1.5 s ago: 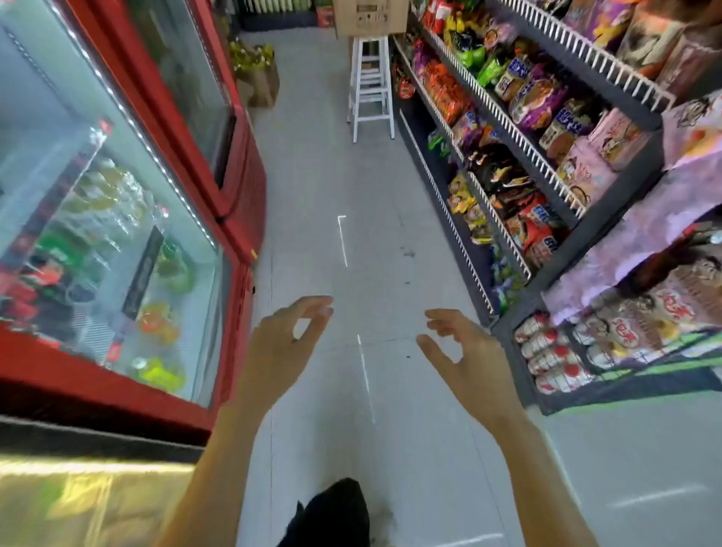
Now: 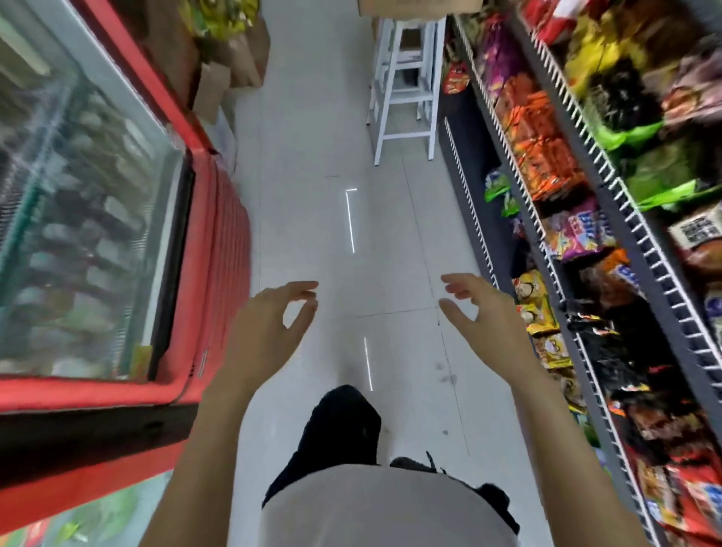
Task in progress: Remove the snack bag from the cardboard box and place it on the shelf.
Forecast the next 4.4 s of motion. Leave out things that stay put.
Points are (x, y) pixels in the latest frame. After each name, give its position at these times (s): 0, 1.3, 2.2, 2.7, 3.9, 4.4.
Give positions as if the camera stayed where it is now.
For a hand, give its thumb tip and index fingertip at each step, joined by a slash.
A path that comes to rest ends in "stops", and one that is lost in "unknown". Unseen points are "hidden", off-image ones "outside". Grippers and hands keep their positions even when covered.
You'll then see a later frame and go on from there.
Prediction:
left hand: (311, 301)/(315, 282) outside outside outside outside outside
right hand: (442, 301)/(441, 279) outside outside outside outside outside

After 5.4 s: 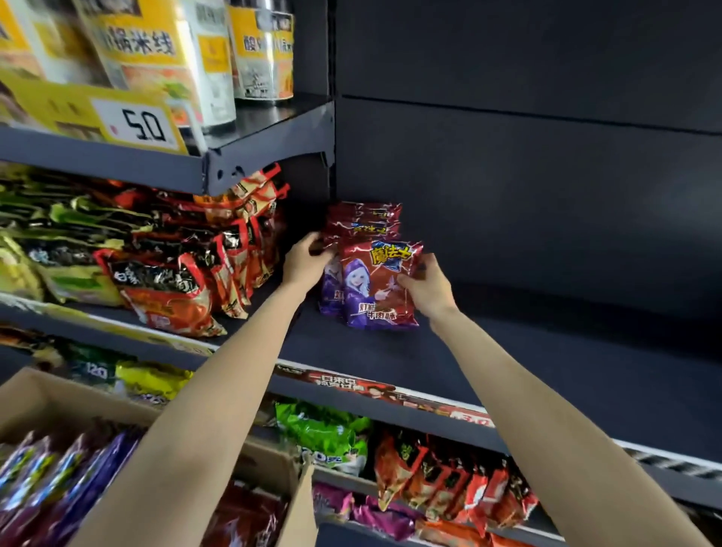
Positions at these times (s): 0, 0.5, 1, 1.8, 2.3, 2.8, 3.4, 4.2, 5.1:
red and purple snack bag: hidden hidden hidden (125, 476) (116, 461) (185, 367) (302, 279) (306, 285) (276, 293)
red and purple snack bag: hidden hidden outside outside (160, 509) (361, 391) (432, 298) (396, 287) (375, 312)
left hand: (337, 248)/(328, 238) (299, 292)/(304, 277) outside (139, 533)/(124, 474) (83, 497)/(78, 458) (124, 411)/(95, 378) (269, 297)/(250, 276) (273, 304)/(256, 286) (243, 310)/(224, 297)
right hand: (399, 272)/(410, 258) (392, 322)/(403, 284) outside (200, 535)/(161, 507) (186, 492)/(171, 435) (396, 410)/(430, 325) (437, 325)/(480, 294) (384, 302)/(418, 264) (374, 292)/(351, 272)

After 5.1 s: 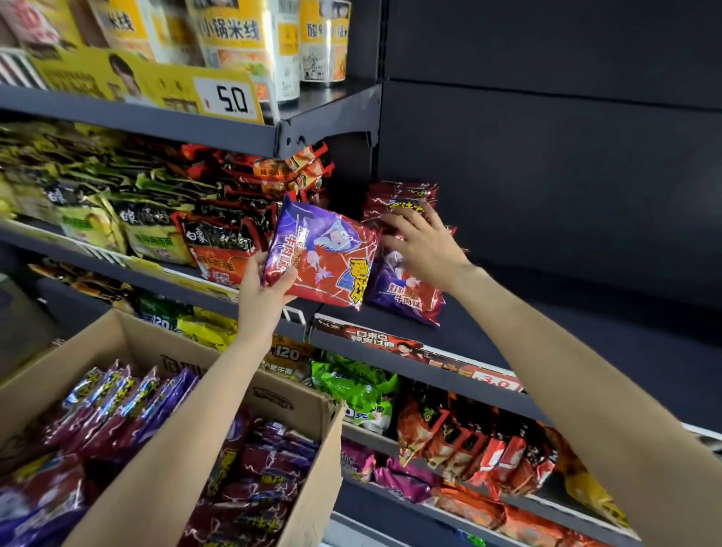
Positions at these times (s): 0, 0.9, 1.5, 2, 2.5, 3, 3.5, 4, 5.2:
red and purple snack bag: (322, 255) (377, 269) (366, 271) (354, 275) stops
red and purple snack bag: (408, 282) (428, 290) (410, 266) (405, 273) stops
bunch of red and purple snack bags: hidden hidden hidden hidden (179, 432) (187, 437) (168, 384) (431, 268) (488, 230)
left hand: (295, 266)/(279, 254) (394, 295)/(338, 235) (374, 301)/(332, 232) (237, 355)/(242, 344) (160, 484)/(130, 422) (166, 472)/(141, 424) (161, 395)/(105, 359) (403, 295)/(325, 242) (476, 239)/(496, 203)
right hand: (409, 263)/(389, 243) (389, 244)/(414, 214) (382, 268)/(435, 221) (317, 375)/(305, 366) (198, 442)/(197, 361) (195, 430)/(201, 379) (211, 356)/(242, 318) (471, 298)/(488, 285) (495, 213)/(488, 201)

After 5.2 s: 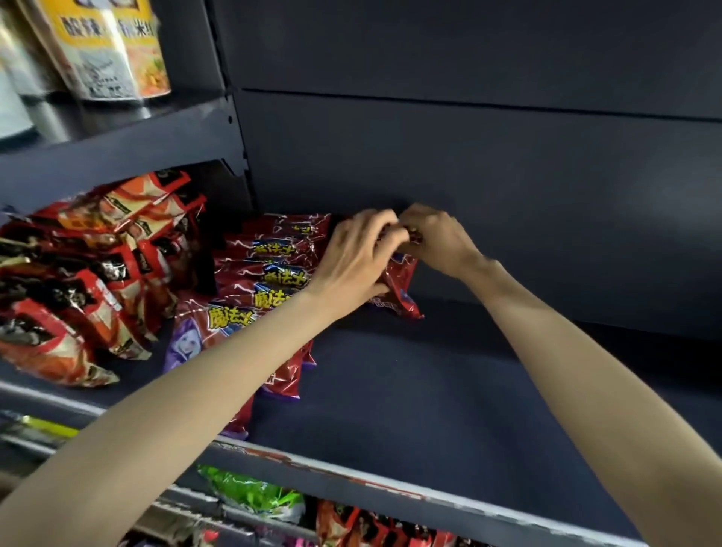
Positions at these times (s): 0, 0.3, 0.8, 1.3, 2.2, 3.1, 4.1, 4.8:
bunch of red and purple snack bags: (389, 271) (387, 273) (372, 281) (379, 244) stops
bunch of red and purple snack bags: hidden hidden hidden hidden outside outside (348, 335) (385, 288)
bunch of red and purple snack bags: hidden hidden hidden hidden outside outside (532, 359) (420, 356)
left hand: (377, 282)/(393, 237) (364, 272)/(395, 240) (352, 247)/(379, 223) (309, 300)/(314, 303) outside outside (297, 276)/(303, 256) (363, 255)/(341, 227)
right hand: (400, 246)/(391, 230) (421, 246)/(416, 227) (422, 238)/(415, 223) (363, 293)/(362, 285) outside outside (527, 336)/(582, 294) (436, 330)/(439, 318)

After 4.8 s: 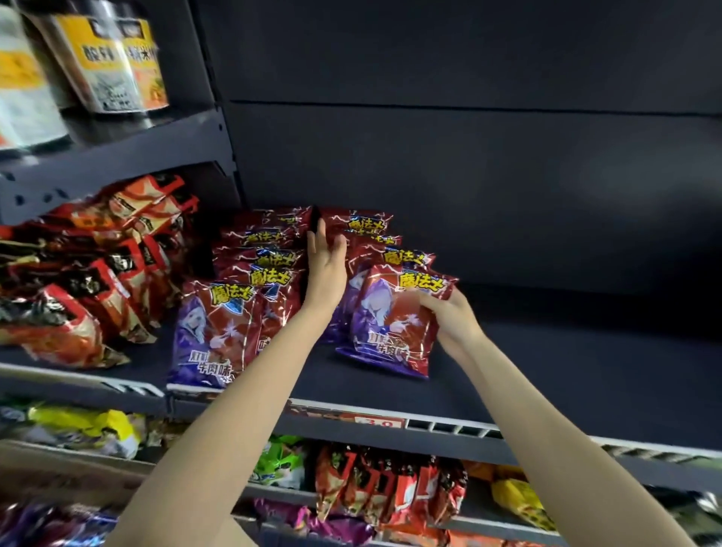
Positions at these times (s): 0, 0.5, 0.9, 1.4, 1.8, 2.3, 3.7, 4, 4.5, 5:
bunch of red and purple snack bags: (363, 265) (355, 252) (355, 252) (355, 252) (355, 252) (355, 252) (355, 252) (355, 252) hidden hidden
bunch of red and purple snack bags: (395, 316) (362, 332) (339, 257) stops
red and purple snack bag: outside outside outside outside outside outside (222, 344) (259, 325) (316, 340) (324, 343)
red and purple snack bag: hidden hidden outside outside outside outside (396, 321) (363, 329) (369, 301) (359, 287)
left hand: (342, 235)/(322, 214) (342, 322)/(329, 266) (202, 364)/(219, 355) outside outside outside (219, 333)/(193, 304) (251, 321)/(230, 287) (310, 350)/(284, 291) (315, 345)/(268, 291)
right hand: (407, 293)/(410, 286) (361, 318)/(420, 265) (284, 366)/(278, 349) outside outside outside (382, 315)/(398, 299) (348, 332)/(366, 305) (403, 270)/(382, 277) (341, 344)/(367, 310)

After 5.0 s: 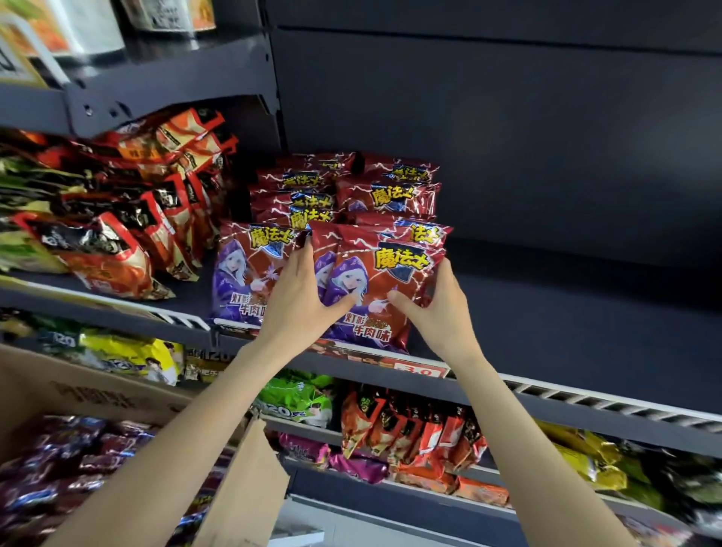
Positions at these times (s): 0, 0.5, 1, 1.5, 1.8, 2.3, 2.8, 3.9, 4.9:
red and purple snack bag: (412, 233) (396, 231) (403, 227) stops
red and purple snack bag: hidden hidden hidden hidden hidden hidden outside (246, 241) (265, 270)
red and purple snack bag: hidden hidden hidden outside outside outside outside (402, 281) (474, 292)
left hand: (359, 290)/(314, 234) (357, 292)/(316, 229) (104, 404)/(137, 396) outside outside outside outside (234, 265)/(220, 232) (271, 298)/(199, 221)
right hand: (386, 291)/(413, 260) (391, 299)/(438, 240) (248, 408)/(243, 402) outside outside outside outside (391, 291)/(424, 256) (460, 301)/(517, 266)

